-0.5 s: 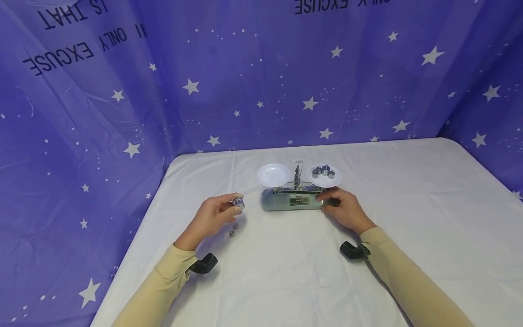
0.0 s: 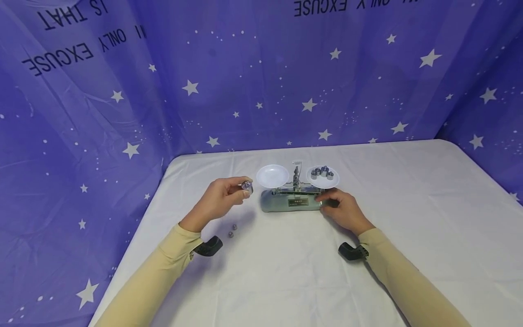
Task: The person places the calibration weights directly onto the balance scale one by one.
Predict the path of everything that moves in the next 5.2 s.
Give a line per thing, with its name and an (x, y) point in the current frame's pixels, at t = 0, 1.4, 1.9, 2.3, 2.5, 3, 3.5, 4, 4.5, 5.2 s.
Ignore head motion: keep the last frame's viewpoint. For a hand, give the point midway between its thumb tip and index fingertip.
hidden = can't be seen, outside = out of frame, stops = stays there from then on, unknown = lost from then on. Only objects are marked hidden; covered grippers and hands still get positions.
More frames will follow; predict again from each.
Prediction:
large steel calibration weight: (247, 186) (270, 159) (275, 163) (278, 167) (277, 167) stops
left hand: (247, 187) (272, 160) (276, 164) (278, 167) (278, 169) (280, 170) (278, 169) (249, 181) (231, 209) (231, 222)

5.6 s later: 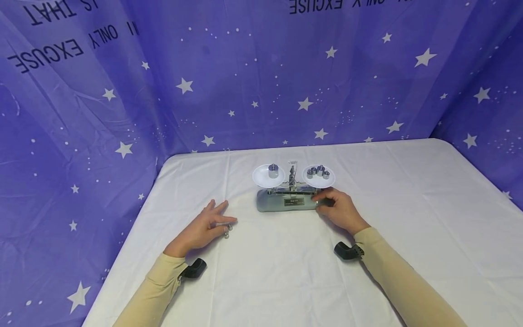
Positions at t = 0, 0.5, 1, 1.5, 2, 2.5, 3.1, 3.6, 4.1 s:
small steel calibration weight: (230, 227) (230, 227) (229, 228) (229, 222) (227, 219) (229, 206) (245, 173) (257, 170) (264, 172)
left hand: (229, 226) (230, 229) (229, 230) (227, 222) (228, 220) (228, 207) (246, 173) (257, 171) (261, 172)

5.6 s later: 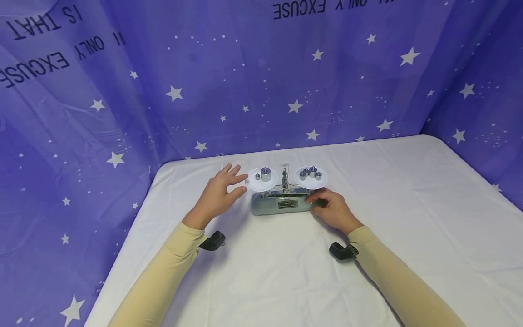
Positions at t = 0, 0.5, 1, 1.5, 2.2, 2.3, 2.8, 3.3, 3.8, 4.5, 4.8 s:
left hand: (245, 183) (217, 213) (212, 225) (213, 230) (219, 237) (219, 238) (219, 241) (218, 244) stops

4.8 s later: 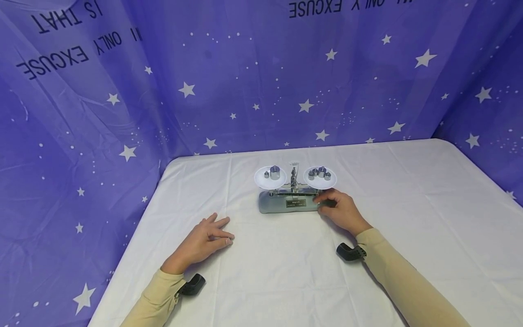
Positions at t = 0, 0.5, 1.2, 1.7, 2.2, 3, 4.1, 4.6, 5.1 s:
small steel calibration weight: (231, 239) (232, 235) (235, 208) (244, 188) (258, 178) hidden (267, 184) stops
left hand: (229, 243) (228, 237) (232, 208) (242, 188) (256, 178) unknown

